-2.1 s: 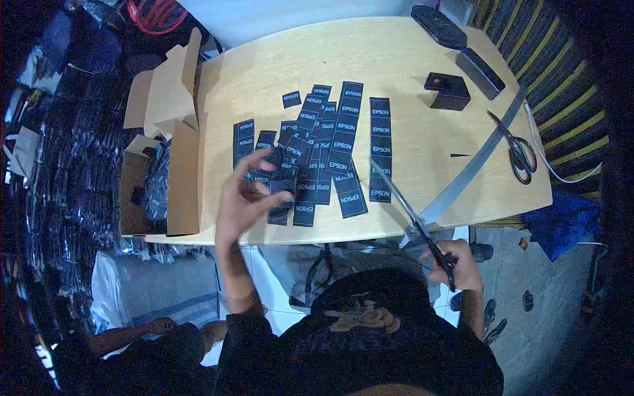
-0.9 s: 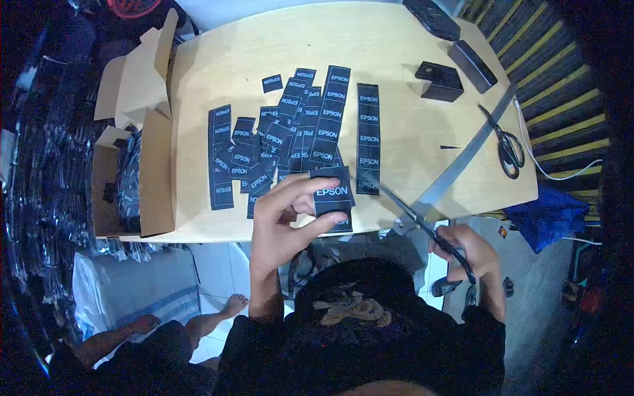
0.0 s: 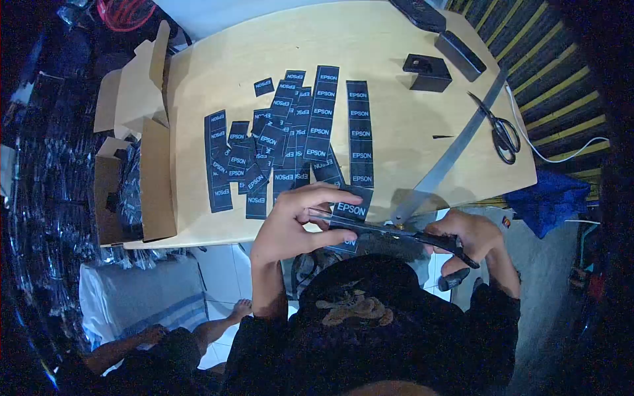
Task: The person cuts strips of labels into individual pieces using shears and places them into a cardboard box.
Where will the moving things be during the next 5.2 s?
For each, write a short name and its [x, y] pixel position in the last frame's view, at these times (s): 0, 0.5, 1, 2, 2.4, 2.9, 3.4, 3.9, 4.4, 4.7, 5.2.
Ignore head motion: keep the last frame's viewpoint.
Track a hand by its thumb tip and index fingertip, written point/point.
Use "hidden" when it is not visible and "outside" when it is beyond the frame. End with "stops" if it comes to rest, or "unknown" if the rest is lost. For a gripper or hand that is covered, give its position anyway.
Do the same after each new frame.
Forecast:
large black shears: [398, 231] [397, 234] [400, 234] [403, 225] [420, 227] [411, 224] [299, 146] [273, 130] [272, 128] [281, 128] [283, 125]
short black EPSON label strip: [349, 218] [350, 223] [352, 222] [333, 211] [264, 152] hidden hidden hidden hidden hidden hidden
black EPSON label strip: [217, 162] [217, 162] [217, 162] [217, 162] [217, 162] [217, 162] [215, 172] [223, 179] [223, 179] [232, 172] [204, 117]
bunch of cut black labels: [240, 156] [240, 156] [240, 156] [240, 156] [240, 156] [241, 149] [231, 160] [148, 155] [130, 169] hidden hidden
left hand: [349, 237]/[358, 200] [351, 243]/[359, 205] [354, 243]/[360, 204] [338, 232]/[342, 197] [272, 165]/[255, 142] [270, 161]/[250, 133] [239, 146]/[236, 138] [138, 144]/[154, 142] [127, 161]/[109, 166] [233, 167]/[222, 151] [193, 127]/[189, 123]
right hand: [440, 281]/[437, 253] [437, 276]/[441, 256] [434, 272]/[447, 255] [434, 270]/[446, 255] [436, 266]/[449, 259] [423, 267]/[436, 259] [299, 182]/[324, 200] [261, 146]/[274, 168] [262, 147]/[274, 165] [269, 143]/[283, 164] [270, 144]/[279, 159]

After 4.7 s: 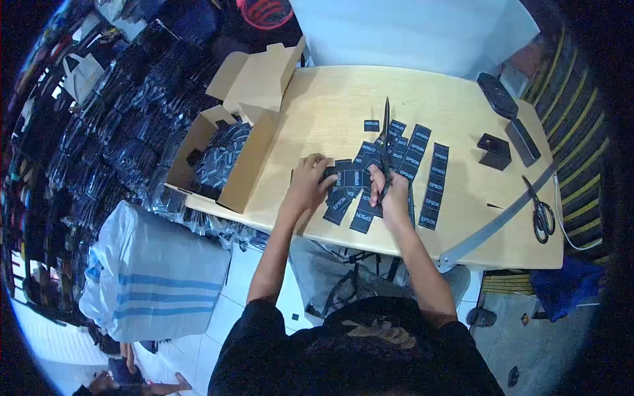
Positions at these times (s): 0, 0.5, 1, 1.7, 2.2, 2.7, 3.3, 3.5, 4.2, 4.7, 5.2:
large black shears: [385, 158] [388, 157] [387, 158] [349, 152] [349, 153] [347, 151] [419, 138] [415, 137] [391, 132] stops
black EPSON label strip: [332, 179] [322, 128] [321, 137] stops
bunch of cut black labels: [339, 203] [339, 203] [353, 182] [337, 205] [280, 203] [220, 131] hidden hidden hidden hidden hidden
black EPSON label strip: [365, 211] [365, 211] [365, 211] [335, 229] [337, 221] [337, 221] [337, 221] [337, 221] [342, 221] [307, 172] [352, 182]
bunch of cut black labels: hidden hidden hidden hidden hidden [377, 153] [371, 168] [370, 167] [367, 168] [299, 115] [342, 134]
left hand: [333, 176]/[329, 160] [309, 132]/[306, 128] [354, 199]/[349, 170] [347, 218]/[340, 201] [299, 198]/[292, 204] [227, 134]/[211, 122] [377, 187]/[376, 162] [373, 177]/[374, 163] [363, 173]/[362, 167] [292, 116]/[298, 119] [341, 139]/[339, 129]
right hand: [373, 167]/[377, 187] [373, 168]/[375, 182] [374, 167]/[377, 186] [354, 187]/[363, 183] [354, 187]/[364, 182] [356, 187]/[364, 182] [401, 158]/[404, 167] [398, 157]/[403, 168] [386, 161]/[400, 164] stops

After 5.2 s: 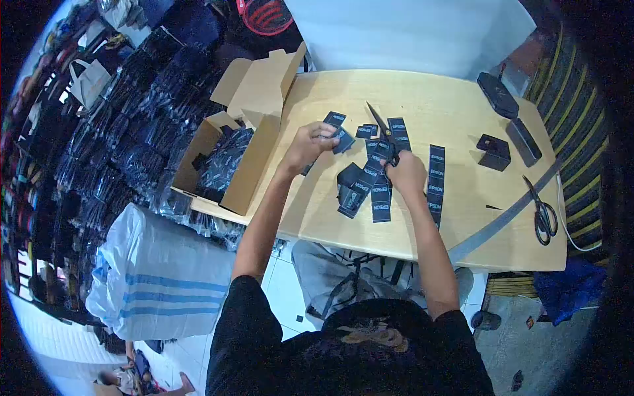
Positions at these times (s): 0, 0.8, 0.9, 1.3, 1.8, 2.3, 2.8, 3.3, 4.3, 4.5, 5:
large black shears: [387, 135] [386, 133] [386, 133] [386, 135] [386, 135] [386, 135] [379, 117] [381, 113] [451, 144] [483, 213] [452, 239]
black EPSON label strip: [350, 184] [350, 184] [350, 184] [350, 184] [350, 184] [347, 187] [335, 146] [354, 169] [365, 214] [345, 196] [327, 197]
bunch of cut black labels: [339, 139] [227, 129] hidden hidden hidden hidden hidden hidden hidden hidden hidden
small black EPSON label: [364, 132] [364, 132] [364, 132] [367, 129] [219, 134] hidden hidden hidden hidden hidden hidden
left hand: [337, 143]/[336, 134] [236, 129]/[230, 115] [279, 116]/[274, 103] [371, 135]/[372, 123] [225, 137]/[221, 123] [347, 177]/[337, 162] [335, 155]/[333, 148] [358, 179]/[354, 171] [370, 218]/[377, 190] [360, 210]/[359, 175] [353, 211]/[344, 158]
right hand: [385, 164]/[398, 166] [383, 162]/[399, 166] [383, 161]/[399, 165] [384, 162]/[398, 165] [384, 163]/[397, 165] [382, 162]/[398, 167] [365, 156]/[380, 156] [367, 158]/[368, 159] [408, 243]/[438, 206] [442, 272]/[470, 241] [455, 319]/[469, 269]

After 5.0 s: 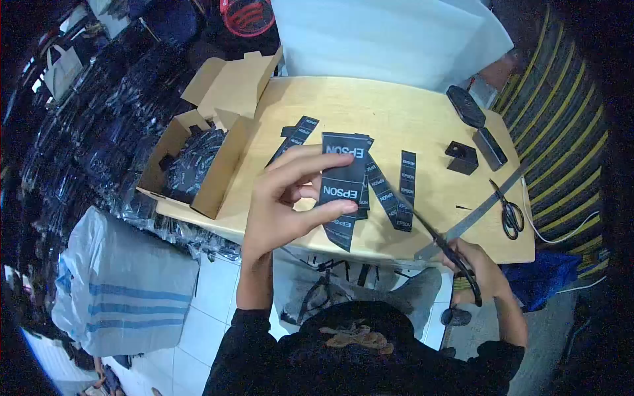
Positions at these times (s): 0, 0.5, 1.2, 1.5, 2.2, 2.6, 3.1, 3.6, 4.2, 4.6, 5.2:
large black shears: [433, 234] [425, 245] [421, 243] [420, 242] [438, 237] [402, 186] [404, 165] [432, 246] [425, 246] [420, 245] [419, 243]
black EPSON label strip: [343, 186] [370, 213] [376, 215] [375, 214] [331, 213] [377, 201] [386, 216] [366, 213] [371, 221] stops
left hand: [352, 206]/[347, 153] [364, 239]/[379, 193] [367, 245]/[385, 198] [367, 244]/[384, 197] [351, 195]/[357, 147] [384, 207]/[369, 146] [388, 221]/[390, 196] [370, 224]/[377, 181] [373, 238]/[390, 195] stops
right hand: [445, 306]/[450, 260] [450, 303]/[452, 272] [447, 295]/[449, 272] [442, 291]/[450, 273] [438, 279]/[451, 274] [388, 235]/[397, 230] [396, 218]/[405, 226] [448, 303]/[445, 272] [451, 296]/[450, 270] [448, 294]/[450, 271] [445, 289]/[449, 271]

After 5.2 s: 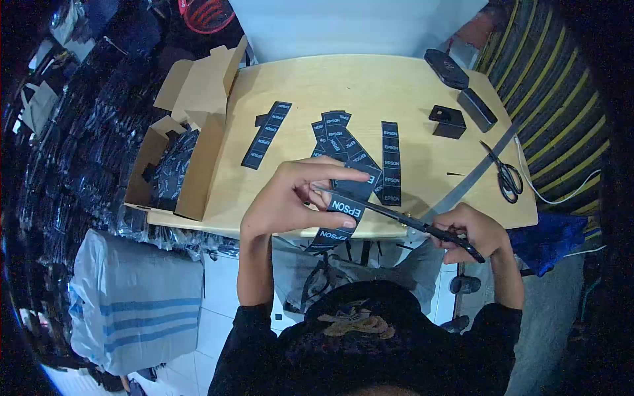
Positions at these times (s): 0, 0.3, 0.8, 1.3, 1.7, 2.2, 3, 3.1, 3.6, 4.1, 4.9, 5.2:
large black shears: [406, 220] [407, 219] [420, 205] [384, 148] [406, 177] [404, 228] [399, 226] [399, 226] [399, 226] [399, 223] [376, 182] [336, 156]
black EPSON label strip: [347, 205] [340, 213] [316, 198] [367, 203] [347, 190] [344, 212] [348, 217] [348, 217] [348, 217] [343, 225] [320, 196] [330, 193]
left hand: [352, 224]/[362, 176] [351, 222]/[362, 174] [327, 184]/[324, 137] [370, 203]/[338, 138] [351, 198]/[342, 163] [343, 225]/[354, 178] [346, 236]/[360, 190] [344, 238]/[359, 191] [347, 236]/[361, 189] [345, 235]/[357, 188] [327, 192]/[310, 131] [333, 184]/[316, 133]
right hand: [439, 268]/[443, 246] [434, 262]/[445, 245] [429, 248]/[444, 244] [372, 201]/[381, 204] [417, 251]/[404, 217] [441, 287]/[435, 251] [437, 280]/[434, 250] [438, 279]/[434, 251] [436, 277]/[435, 251] [432, 271]/[441, 252] [373, 230]/[384, 224] [335, 189]/[339, 187]

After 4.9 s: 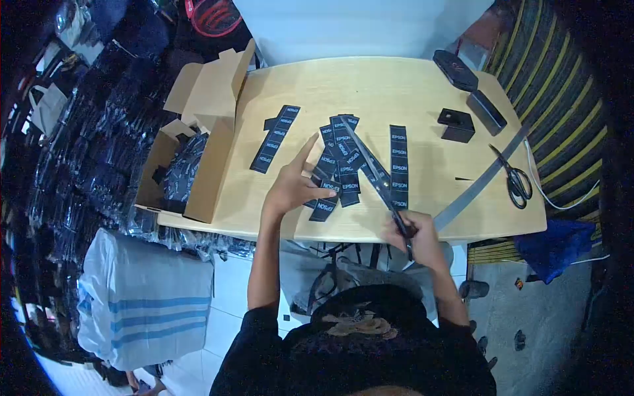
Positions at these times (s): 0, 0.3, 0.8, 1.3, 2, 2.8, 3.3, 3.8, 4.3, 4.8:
large black shears: [382, 187] [343, 161] [362, 157] [417, 229] [402, 233] [396, 225] [432, 228] [452, 213] [430, 168] [445, 208]
black EPSON label strip: [326, 201] [338, 199] [350, 193] [338, 193] [355, 218] [352, 206] [319, 186] [328, 190] stops
black EPSON label strip: [399, 167] [399, 167] [399, 167] [399, 167] [399, 167] [399, 167] [399, 167] [408, 155] [412, 212] [396, 208]
left hand: [333, 197]/[316, 136] [339, 189]/[323, 138] [349, 201]/[350, 175] [344, 208]/[341, 161] [356, 225]/[366, 185] [352, 221]/[360, 175] [331, 181]/[315, 149] [402, 173]/[403, 160] [414, 255]/[414, 216] [396, 221]/[394, 187]
right hand: [379, 236]/[390, 230] [342, 194]/[346, 192] [361, 207]/[369, 198] [440, 288]/[433, 253] [434, 286]/[433, 260] [420, 269]/[429, 254] [443, 279]/[447, 266] [439, 246]/[442, 244] [413, 207]/[415, 203] [441, 273]/[433, 238]

